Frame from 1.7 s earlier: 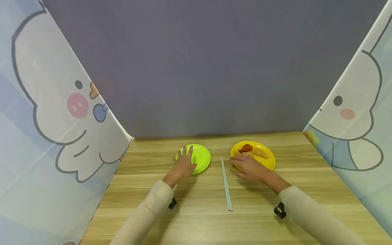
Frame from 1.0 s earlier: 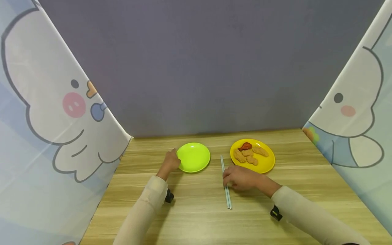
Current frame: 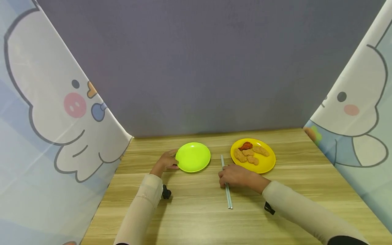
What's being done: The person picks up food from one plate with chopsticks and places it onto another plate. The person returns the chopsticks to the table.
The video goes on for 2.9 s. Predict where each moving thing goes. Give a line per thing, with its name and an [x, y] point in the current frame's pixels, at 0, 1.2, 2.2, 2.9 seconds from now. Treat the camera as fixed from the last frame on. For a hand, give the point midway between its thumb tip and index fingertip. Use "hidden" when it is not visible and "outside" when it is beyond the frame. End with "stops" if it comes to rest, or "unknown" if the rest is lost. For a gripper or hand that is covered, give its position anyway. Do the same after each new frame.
pair of pale blue chopsticks: [226, 182] [226, 175] [230, 160] [234, 157]
right hand: [226, 190] [227, 178] [229, 167] [232, 162]

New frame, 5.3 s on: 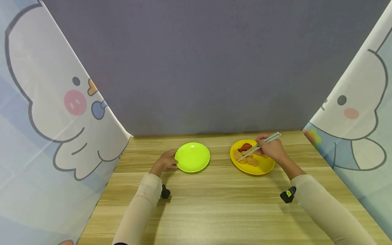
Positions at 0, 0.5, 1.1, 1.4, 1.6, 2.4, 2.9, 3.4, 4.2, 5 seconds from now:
pair of pale blue chopsticks: [259, 146] [261, 147] [265, 147] [266, 145] [264, 144] [245, 143] [234, 144] [225, 147] [219, 151] [228, 146]
long golden fried chicken piece: [239, 157] [240, 157] [241, 156] [239, 152] [237, 150] [220, 149] [209, 150] [203, 153] [199, 158] [199, 159]
right hand: [259, 142] [263, 142] [269, 142] [270, 140] [268, 138] [248, 136] [237, 138] [226, 143] [219, 147] [228, 142]

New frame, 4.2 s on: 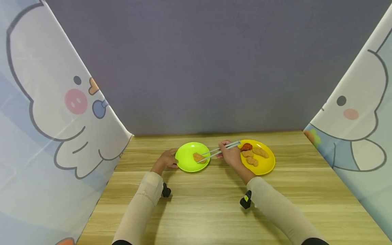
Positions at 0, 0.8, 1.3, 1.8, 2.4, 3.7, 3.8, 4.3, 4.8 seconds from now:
pair of pale blue chopsticks: [219, 151] [228, 146] [244, 143] [263, 142] [270, 144] [272, 143] [272, 143] [270, 141] [259, 139]
small golden chicken nugget: [247, 154] [247, 154] [247, 154] [247, 154] [247, 154] [246, 152] [246, 152] [244, 149] [233, 147]
right hand: [219, 146] [228, 141] [246, 138] [263, 136] [272, 138] [275, 137] [275, 137] [274, 135] [260, 134]

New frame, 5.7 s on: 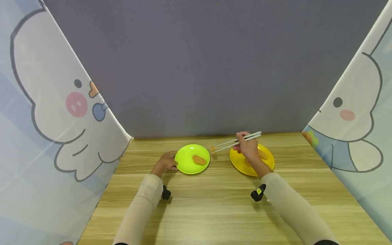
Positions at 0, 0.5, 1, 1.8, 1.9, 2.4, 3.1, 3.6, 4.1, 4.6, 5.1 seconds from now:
pair of pale blue chopsticks: [236, 142] [229, 142] [225, 144] [224, 145] [224, 145] [233, 143] [251, 141] [263, 141] stops
small golden chicken nugget: [213, 150] [207, 150] [203, 151] [195, 151] stops
right hand: [238, 136] [230, 136] [225, 139] [224, 141] [225, 140] [233, 138] [252, 136] [264, 135] stops

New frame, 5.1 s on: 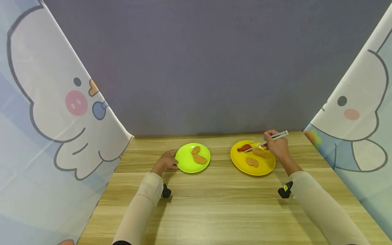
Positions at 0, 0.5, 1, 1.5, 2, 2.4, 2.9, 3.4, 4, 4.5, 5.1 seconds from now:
pair of pale blue chopsticks: [266, 141] [267, 141] [268, 140] [263, 138] [253, 138] [243, 139] [231, 143] [221, 145] [212, 150] [208, 153] [210, 153]
red chicken drumstick: [245, 148] [244, 148] [244, 146] [238, 145] [228, 145] [220, 146] [207, 152] [198, 155] [191, 159] [189, 162] [188, 162]
right hand: [268, 135] [269, 134] [271, 133] [266, 132] [255, 132] [245, 133] [231, 136] [221, 139] [211, 144] [208, 147] [209, 146]

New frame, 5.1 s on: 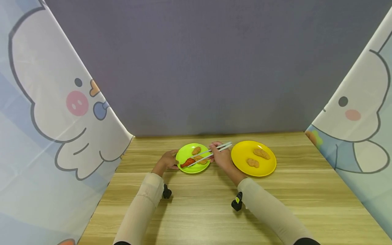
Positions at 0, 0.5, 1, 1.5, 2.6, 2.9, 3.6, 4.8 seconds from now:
pair of pale blue chopsticks: [210, 153] [216, 150] [228, 146] [240, 145] [272, 148] [277, 151] [279, 154] [261, 144]
lumpy golden fried chicken piece: [253, 163] [253, 163] [253, 163] [253, 163] [253, 163] [253, 163] [252, 162] [233, 151]
right hand: [209, 147] [216, 144] [227, 140] [242, 139] [273, 142] [279, 144] [282, 148] [263, 137]

